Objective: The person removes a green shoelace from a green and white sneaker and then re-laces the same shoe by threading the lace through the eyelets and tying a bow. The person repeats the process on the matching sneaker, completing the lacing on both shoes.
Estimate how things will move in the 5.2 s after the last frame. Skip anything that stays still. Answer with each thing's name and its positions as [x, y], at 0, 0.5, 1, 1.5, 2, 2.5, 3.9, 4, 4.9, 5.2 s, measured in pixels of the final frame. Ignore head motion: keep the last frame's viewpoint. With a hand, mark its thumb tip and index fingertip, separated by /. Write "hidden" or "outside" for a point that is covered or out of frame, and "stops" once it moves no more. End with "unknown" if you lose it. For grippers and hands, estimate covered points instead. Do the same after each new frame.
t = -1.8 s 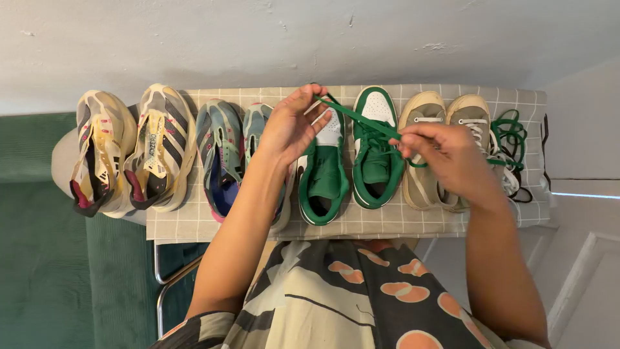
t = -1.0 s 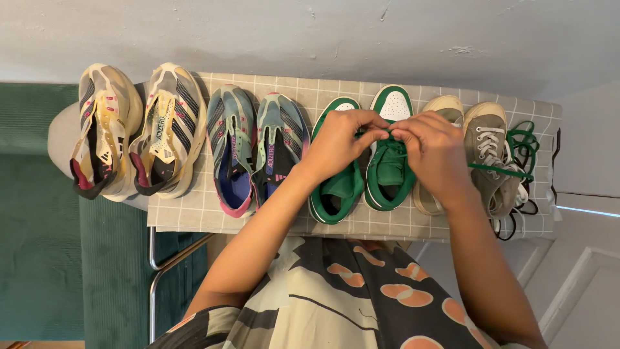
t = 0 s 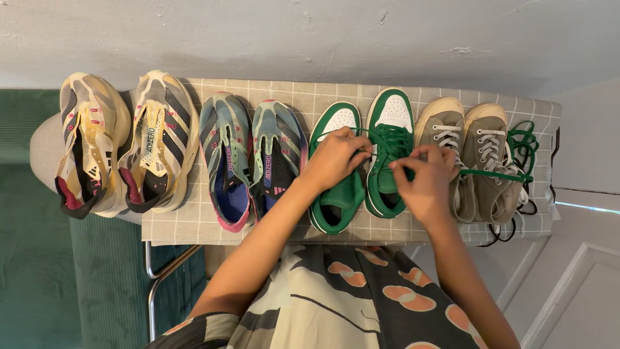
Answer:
green and white sneaker: [389, 152] [389, 150] [390, 149] [391, 151] [395, 152] [387, 156] [385, 157] [385, 157] [379, 161] [381, 164]
green shoelace: [390, 143] [390, 141] [391, 141] [393, 142] [396, 146] [412, 166] [386, 160] [386, 160] [378, 162] [390, 165]
left hand: [365, 156]/[367, 148] [366, 157]/[368, 151] [366, 153]/[369, 148] [373, 157]/[376, 155] [384, 180]/[369, 173] [372, 177]/[357, 176] [367, 177]/[364, 164] [366, 177]/[364, 157] [372, 180]/[371, 173] [378, 180]/[378, 175]
right hand: [395, 169]/[393, 168] [383, 173]/[385, 165] [382, 172]/[387, 162] [382, 172]/[388, 163] [392, 173]/[398, 171] [550, 161]/[555, 168] [387, 199]/[390, 193] [388, 203]/[391, 197] [393, 179]/[400, 170] [413, 168]/[409, 175]

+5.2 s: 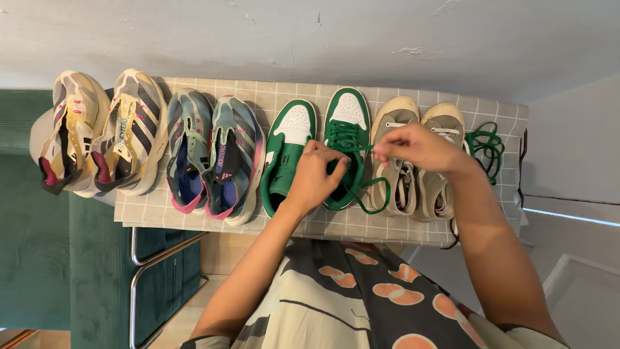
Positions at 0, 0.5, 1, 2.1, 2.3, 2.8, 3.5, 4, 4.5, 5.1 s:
green shoelace: [355, 147] [393, 111] [394, 104] [348, 135] [346, 135] [344, 134] [340, 134] [341, 147] [332, 155] [339, 148]
left hand: [345, 163]/[346, 159] [345, 92]/[362, 89] [324, 85]/[337, 77] [348, 163]/[341, 152] [349, 166]/[339, 160] [346, 166]/[340, 158] [339, 160]/[337, 159] [315, 167]/[311, 167] [274, 140]/[268, 147] [309, 168]/[304, 165]
right hand: [375, 150]/[375, 158] [444, 125]/[436, 147] [480, 141]/[473, 146] [364, 150]/[365, 148] [362, 152]/[365, 149] [360, 149]/[365, 150] [348, 157]/[359, 152] [357, 161]/[374, 151] [352, 171]/[378, 171] [356, 164]/[385, 167]

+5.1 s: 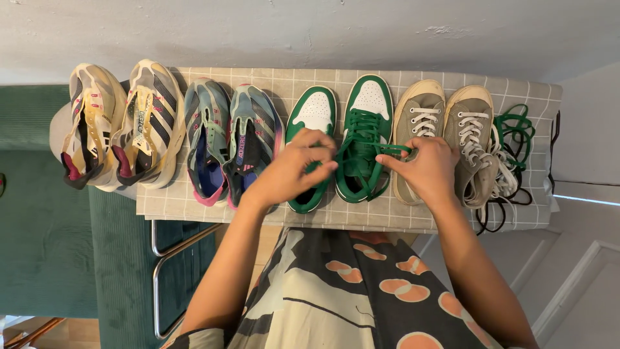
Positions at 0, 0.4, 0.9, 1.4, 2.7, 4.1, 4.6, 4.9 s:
green and white sneaker: [365, 139] [368, 139] [370, 136] [370, 136] [374, 143] [380, 130] stops
green shoelace: [362, 145] [364, 148] [370, 142] [363, 148] [368, 141] [379, 124] stops
left hand: [334, 168]/[327, 165] [320, 148]/[306, 157] [330, 168]/[336, 165] [319, 170]/[311, 171] [335, 164]/[342, 169] [363, 141]/[359, 136] stops
right hand: [378, 161]/[409, 164] [379, 162]/[394, 157] [381, 157]/[396, 149] [383, 157]/[395, 155] [393, 134]/[391, 130] [371, 163]/[378, 162] [369, 162]/[375, 166] [367, 163]/[372, 161]

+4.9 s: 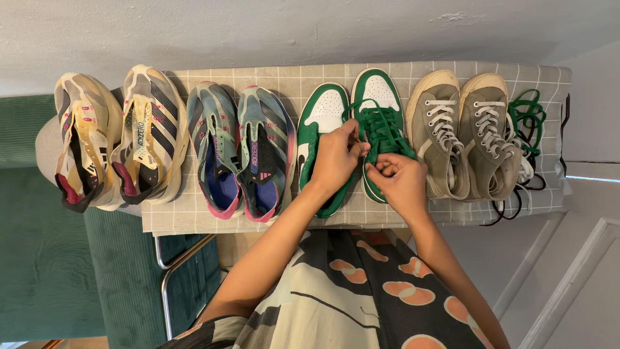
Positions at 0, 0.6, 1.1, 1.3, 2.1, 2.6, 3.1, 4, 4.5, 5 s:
green and white sneaker: [379, 133] [379, 133] [378, 135] [377, 134] [375, 133] [370, 138] stops
green shoelace: [379, 127] [379, 127] [377, 127] [374, 126] [372, 130] [379, 145] [382, 155] [370, 150] [370, 146] [374, 150]
left hand: [363, 143]/[356, 139] [366, 152]/[355, 145] [360, 154]/[353, 145] [359, 157]/[351, 143] [356, 157]/[345, 142] [357, 169]/[345, 126] [353, 170]/[347, 132] [351, 172]/[353, 155] [357, 169]/[354, 145] [357, 169]/[353, 149]
right hand: [368, 167]/[372, 165] [369, 169]/[375, 157] [373, 165]/[373, 158] [370, 164]/[371, 159] [367, 160]/[369, 153] [431, 154]/[430, 148] [475, 135]/[483, 137] [390, 201]/[387, 199] [375, 184]/[385, 173] [392, 168]/[398, 164]

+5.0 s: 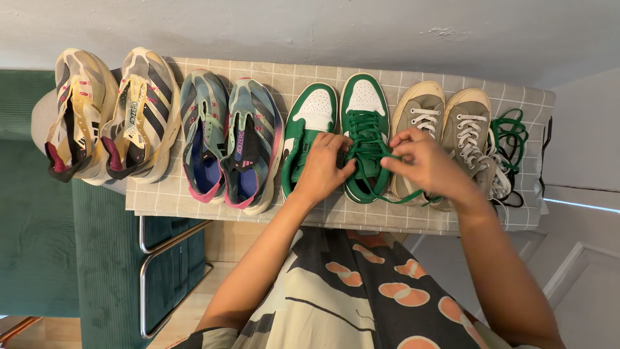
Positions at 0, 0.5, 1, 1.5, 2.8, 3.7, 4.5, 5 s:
green shoelace: [370, 146] [389, 139] [391, 140] [372, 132] [372, 136] [362, 147] [367, 149] [370, 149]
left hand: [352, 164]/[350, 144] [345, 160]/[346, 143] [378, 178]/[360, 168] [370, 164]/[361, 158] [364, 163]/[369, 161] [317, 165]/[321, 168] [340, 191]/[334, 191] [346, 208]/[347, 212]
right hand: [386, 164]/[392, 162] [495, 122]/[483, 123] [487, 132]/[482, 127] [390, 151]/[389, 146] [377, 155]/[379, 150] [390, 146]/[390, 148] [378, 165]/[388, 151] [381, 163]/[392, 156]

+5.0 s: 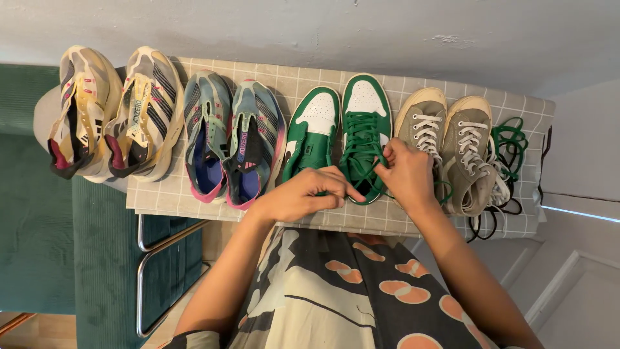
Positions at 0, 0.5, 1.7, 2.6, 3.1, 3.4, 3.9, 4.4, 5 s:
green and white sneaker: [365, 138] [366, 124] [367, 125] [371, 122] [371, 124] [372, 126] [368, 126] [368, 126] [359, 124]
green shoelace: [363, 145] [366, 128] [366, 132] [372, 122] [374, 123] [374, 127] [371, 137] [369, 135] [364, 134]
left hand: [338, 204]/[339, 209] [352, 141]/[348, 137] [352, 141]/[347, 136] [364, 134]/[359, 125] [364, 133]/[363, 126] [362, 132]/[360, 127] [353, 140]/[349, 137] [340, 136]/[340, 139] [355, 154]/[350, 151]
right hand: [376, 161]/[387, 154] [391, 151]/[389, 134] [388, 147]/[390, 143] [377, 133]/[383, 130] [384, 136]/[387, 135] [387, 135]/[388, 132] [391, 152]/[389, 143] [397, 140]/[395, 140] [380, 163]/[384, 171]

